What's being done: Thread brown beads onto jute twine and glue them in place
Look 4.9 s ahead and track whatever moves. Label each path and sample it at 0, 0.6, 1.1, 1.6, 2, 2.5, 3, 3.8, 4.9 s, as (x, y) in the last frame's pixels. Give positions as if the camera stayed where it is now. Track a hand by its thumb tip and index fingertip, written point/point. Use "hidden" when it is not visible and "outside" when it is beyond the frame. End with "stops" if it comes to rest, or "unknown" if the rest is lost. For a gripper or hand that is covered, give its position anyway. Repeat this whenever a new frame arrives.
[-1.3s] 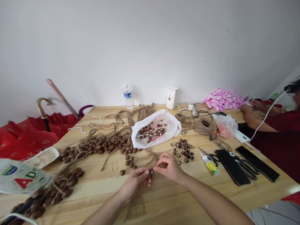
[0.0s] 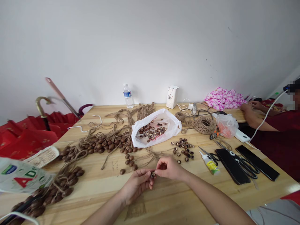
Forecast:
brown bead shell half: (179, 162) (179, 162) (179, 162) (179, 162) (179, 162) (179, 162) (180, 162) (172, 163) (154, 177)
right hand: (156, 172)/(157, 171) (156, 172)/(158, 171) (157, 169)/(157, 172) (159, 166)/(158, 168) (170, 149)/(170, 155) (183, 150)/(180, 147) (181, 160)/(179, 160) (173, 167)/(168, 163) (156, 179)/(152, 179)

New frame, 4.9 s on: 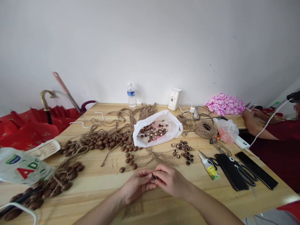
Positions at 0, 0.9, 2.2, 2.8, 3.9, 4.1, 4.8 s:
brown bead shell half: (153, 179) hidden (149, 172) hidden (149, 174) (149, 172) (148, 172)
brown bead shell half: (155, 178) hidden (150, 171) hidden (150, 174) stops
left hand: (153, 176)/(157, 173) (154, 178)/(158, 177) (150, 173)/(152, 169) (153, 175)/(153, 173) (149, 170)/(147, 165) (149, 169)/(148, 164) (148, 168)/(149, 162)
right hand: (156, 180)/(152, 179) (156, 181)/(152, 180) (172, 154)/(171, 161) (163, 164)/(159, 157) (161, 165)/(157, 158) stops

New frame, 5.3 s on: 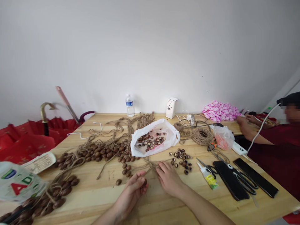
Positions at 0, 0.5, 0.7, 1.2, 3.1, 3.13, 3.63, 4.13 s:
brown bead shell half: (144, 182) (144, 182) (144, 182) (146, 182) hidden hidden (127, 187) (127, 187)
brown bead shell half: (145, 181) (145, 181) (144, 182) (147, 181) hidden hidden (128, 186) (128, 186)
left hand: (144, 179)/(145, 173) (144, 179)/(140, 175) (144, 179)/(140, 176) (148, 183)/(148, 177) (129, 183)/(133, 185) (128, 183)/(132, 186) (148, 195)/(154, 189) (144, 190)/(148, 187)
right hand: (159, 176)/(155, 169) (159, 176)/(155, 169) (159, 176)/(155, 168) (159, 176)/(155, 168) (159, 176)/(156, 169) (159, 176)/(156, 169) (167, 172)/(166, 176) (168, 169)/(166, 169)

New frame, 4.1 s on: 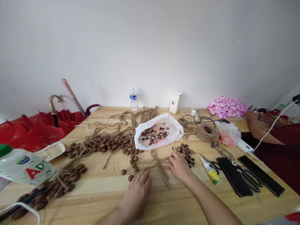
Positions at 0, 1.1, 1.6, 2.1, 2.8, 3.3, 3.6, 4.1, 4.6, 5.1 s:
dark bead shell half: hidden hidden hidden hidden (189, 154) (155, 185) (154, 184) (151, 175) (155, 163) (158, 162)
white glue bottle with yellow label: (211, 173) (211, 173) (211, 173) (211, 173) (211, 173) (211, 173) (211, 173) (209, 169) (216, 161) (177, 153)
left hand: (148, 181)/(151, 179) (159, 193)/(163, 182) (157, 199)/(156, 205) (149, 194)/(160, 189) (151, 192)/(159, 186) (154, 182)/(161, 181) (154, 181)/(157, 180) (151, 177)/(153, 170) (154, 164)/(157, 160) (157, 162)/(162, 160)
right hand: (171, 163)/(169, 163) (165, 172)/(160, 174) (167, 163)/(166, 166) (198, 147)/(192, 145) (189, 154)/(188, 153) (153, 192)/(151, 182) (154, 192)/(149, 177) (210, 171)/(210, 167) (216, 163)/(216, 156) (179, 155)/(177, 147)

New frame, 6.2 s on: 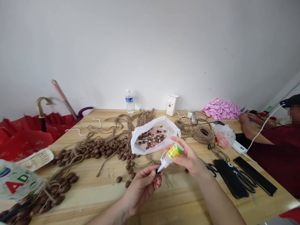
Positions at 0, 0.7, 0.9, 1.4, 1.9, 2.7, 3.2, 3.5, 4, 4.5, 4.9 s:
white glue bottle with yellow label: (172, 154) (175, 154) (176, 153) (176, 154) (176, 154) (176, 155) (176, 155) (176, 155) (177, 163) stops
left hand: (157, 172)/(160, 167) (159, 175)/(161, 169) (159, 176)/(161, 171) stops
right hand: (172, 158)/(172, 139) (173, 154)/(170, 149) (174, 153)/(171, 150) (173, 152)/(171, 150) (172, 153)/(171, 151) (172, 153)/(170, 151) (173, 154)/(170, 152) (173, 155)/(170, 152) (170, 167)/(169, 158) (169, 170)/(169, 160) (169, 171)/(169, 160)

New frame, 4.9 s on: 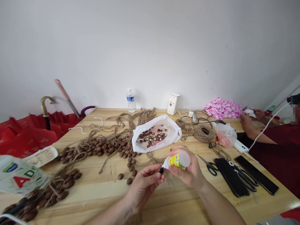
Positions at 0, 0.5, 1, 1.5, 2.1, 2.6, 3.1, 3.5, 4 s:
right hand: (169, 167)/(170, 157) (171, 167)/(171, 157) (171, 169)/(170, 158) (171, 169)/(171, 158) (171, 169)/(171, 158) (171, 173)/(170, 161) (173, 169)/(171, 158) (173, 169)/(170, 158) (173, 172)/(169, 159)

